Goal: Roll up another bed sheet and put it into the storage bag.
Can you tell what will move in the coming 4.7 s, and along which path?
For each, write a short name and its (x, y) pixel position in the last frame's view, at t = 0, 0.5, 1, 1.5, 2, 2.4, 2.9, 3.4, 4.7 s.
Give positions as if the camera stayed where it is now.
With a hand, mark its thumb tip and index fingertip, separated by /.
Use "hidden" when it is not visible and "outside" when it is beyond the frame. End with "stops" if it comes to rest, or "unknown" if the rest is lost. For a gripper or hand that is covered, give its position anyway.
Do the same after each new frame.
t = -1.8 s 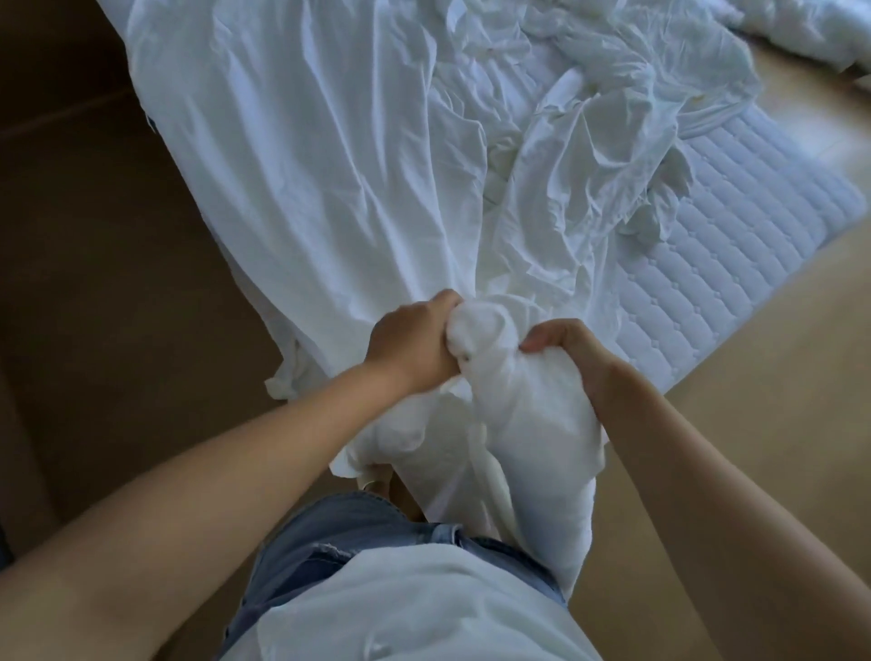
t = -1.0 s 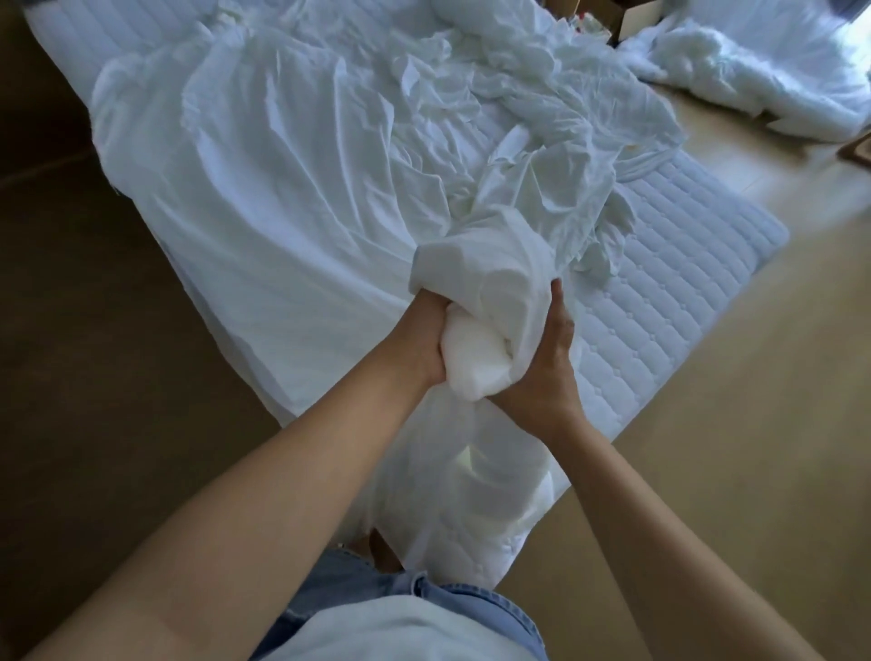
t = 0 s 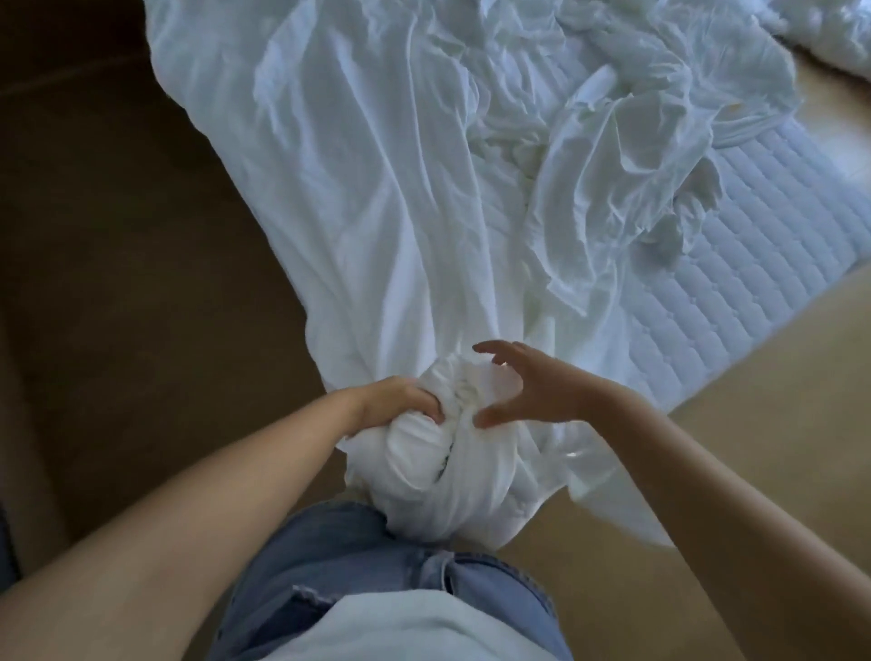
white bed sheet: (449, 402) (416, 408) (417, 374) (406, 340) (403, 277) (388, 261) (431, 309) (446, 325) (454, 280)
left hand: (447, 421)/(449, 414) (403, 397)/(376, 380) (415, 411)/(400, 345) (398, 410)/(388, 343) (398, 316)/(389, 259) (394, 309)/(382, 252) (413, 333)/(434, 307) (453, 336)/(432, 283) (456, 307)/(429, 271)
right hand: (471, 421)/(472, 350) (415, 430)/(414, 378) (432, 458)/(413, 385) (410, 357)/(406, 322) (401, 361)/(390, 290) (403, 297)/(390, 255) (441, 338)/(429, 330) (441, 382)/(442, 313) (483, 282)/(476, 274)

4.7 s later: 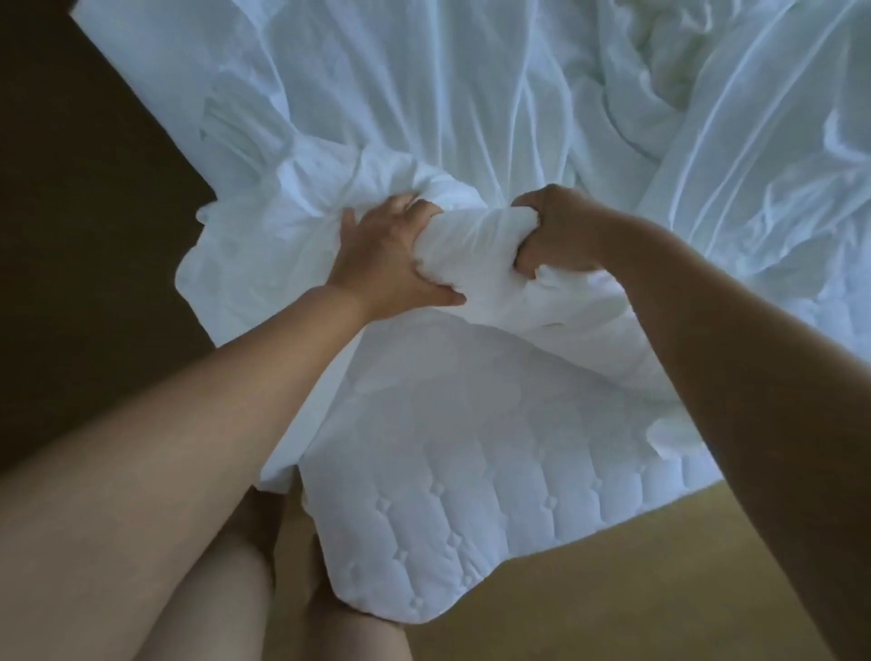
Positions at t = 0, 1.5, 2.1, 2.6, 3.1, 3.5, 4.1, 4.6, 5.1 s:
white bed sheet: (476, 252) (409, 166) (366, 92) (309, 20) (368, 174) (368, 261) (351, 264) (379, 156) (487, 254)
left hand: (466, 303)/(438, 218) (411, 247)/(387, 139) (367, 212)/(338, 81) (305, 31)/outside (343, 192)/(368, 195) (318, 226)/(287, 221) (183, 303)/(227, 313) (396, 236)/(418, 206) (469, 288)/(402, 194)
right hand: (524, 272)/(517, 253) (416, 164)/(421, 79) (365, 155)/(323, 34) (324, 78)/outside (385, 220)/(349, 137) (407, 279)/(350, 170) (251, 353)/(235, 290) (323, 53)/outside (445, 175)/(461, 214)

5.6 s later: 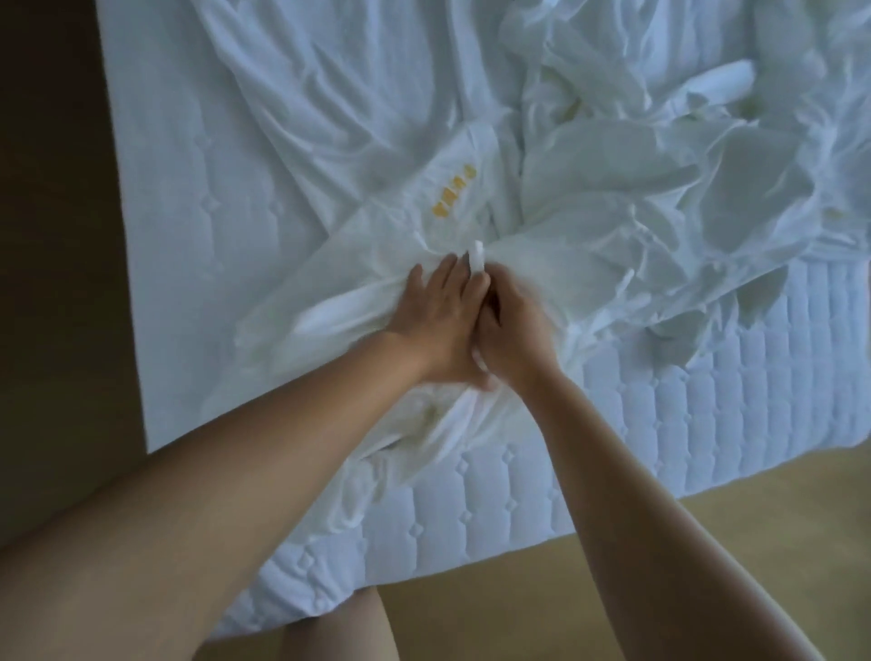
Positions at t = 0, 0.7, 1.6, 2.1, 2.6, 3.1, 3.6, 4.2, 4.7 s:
white bed sheet: (510, 259) (553, 273) (467, 311) (435, 315) (222, 331) (230, 354) (279, 366) (279, 393) (283, 376)
left hand: (493, 380)/(481, 265) (510, 335)/(524, 257) (454, 345)/(421, 263) (428, 304)/(393, 285) (170, 328)/(176, 349) (233, 311)/(210, 293) (292, 321)/(292, 314) (220, 369)/(221, 353) (169, 298)/(183, 321)
right hand: (485, 294)/(477, 261) (586, 203)/(595, 191) (490, 327)/(489, 266) (448, 319)/(478, 318) (193, 350)/(280, 277) (258, 288)/(325, 247) (280, 343)/(286, 356) (101, 299)/(102, 321) (291, 272)/(311, 236)

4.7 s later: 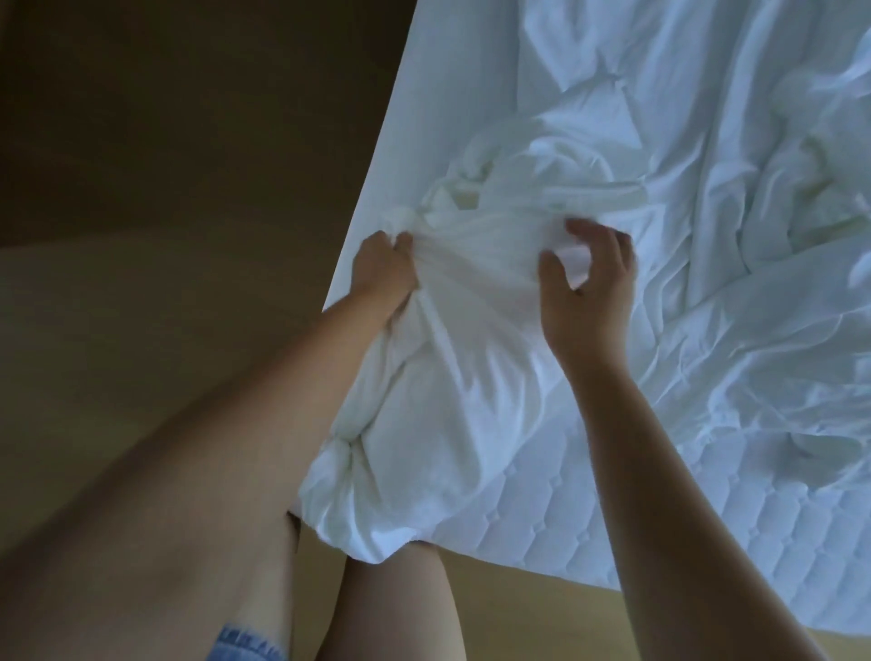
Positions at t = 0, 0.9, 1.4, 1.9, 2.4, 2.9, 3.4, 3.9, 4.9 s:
white bed sheet: (470, 334) (443, 280) (450, 320) (539, 383) (532, 392) (519, 361) (477, 349) (464, 354) (455, 335)
left hand: (401, 229)/(393, 251) (468, 309)/(362, 217) (432, 344)/(433, 297) (576, 384)/(597, 349) (546, 358)/(471, 286) (445, 301)/(389, 280) (399, 286)/(409, 299) (463, 352)/(356, 279) (399, 318)/(368, 281)
right hand: (542, 251)/(563, 225) (458, 191)/(519, 112) (497, 192)/(498, 217) (656, 399)/(621, 387) (662, 382)/(645, 379) (618, 336)/(594, 341) (564, 329)/(568, 351) (568, 326)/(581, 378) (507, 354)/(531, 317)

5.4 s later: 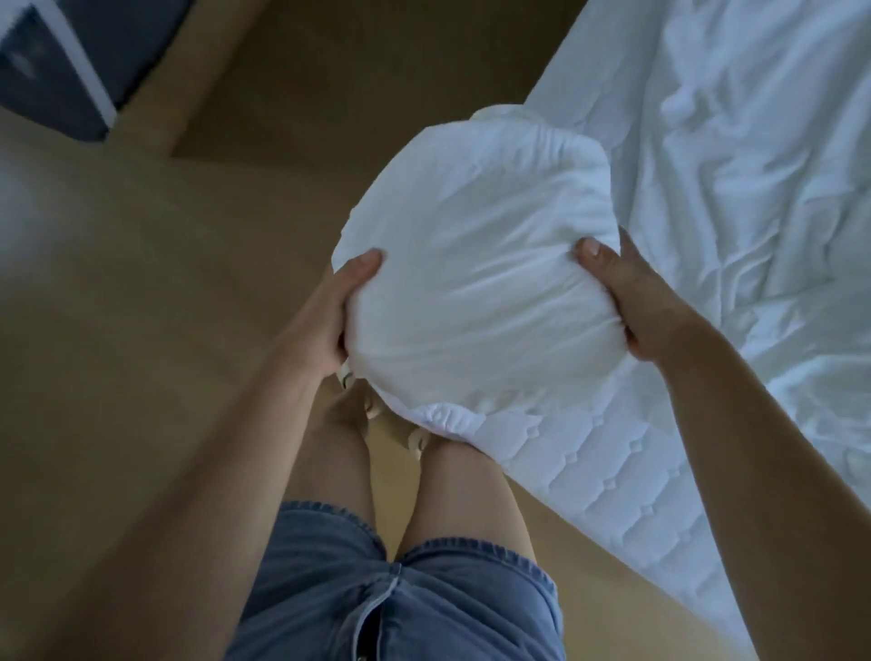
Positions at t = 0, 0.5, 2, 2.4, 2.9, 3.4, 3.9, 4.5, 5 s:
white bed sheet: (483, 266) outside outside outside outside outside outside outside outside
left hand: (398, 251)/(402, 252) outside outside outside outside outside outside outside outside
right hand: (579, 243)/(567, 215) outside outside outside outside outside outside outside outside

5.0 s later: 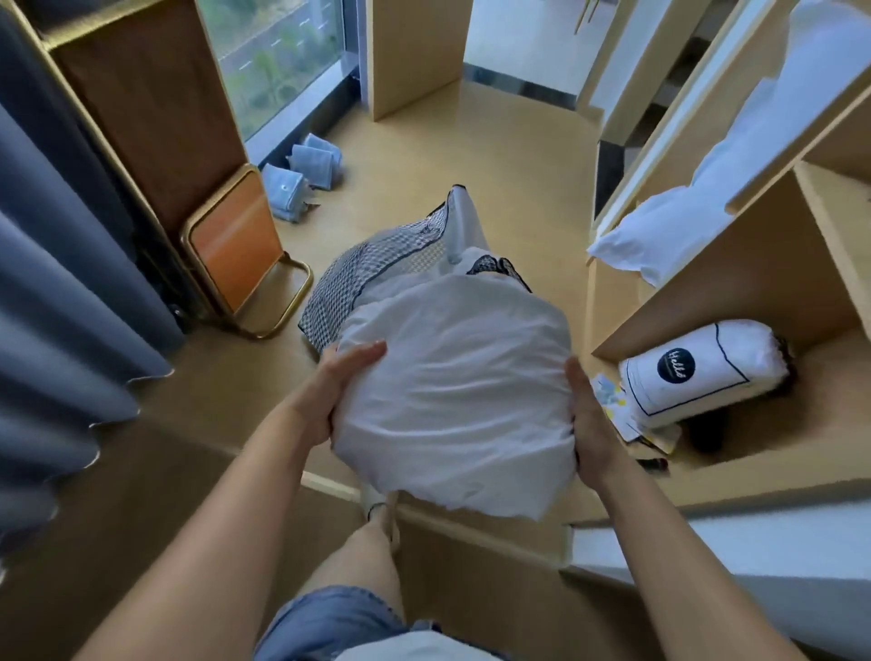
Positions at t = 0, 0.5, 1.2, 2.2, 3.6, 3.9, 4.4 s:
white bed sheet: (456, 393) (485, 222) (457, 269) (379, 270) (374, 249) (371, 278) (366, 293)
houndstooth storage bag: (388, 266) (388, 266) (388, 266) (394, 287) (395, 297) (394, 307) (389, 318)
left hand: (387, 351)/(392, 341) (444, 184)/(438, 209) (419, 249)/(418, 289) (393, 322)/(379, 336) (350, 272)/(332, 277) (318, 310)/(310, 311) (310, 339)/(303, 342)
right hand: (563, 361)/(522, 371) (551, 189)/(527, 208) (461, 244)/(464, 258) (412, 283)/(416, 285) (381, 250)/(383, 255) (342, 282)/(340, 282) (334, 306)/(333, 306)

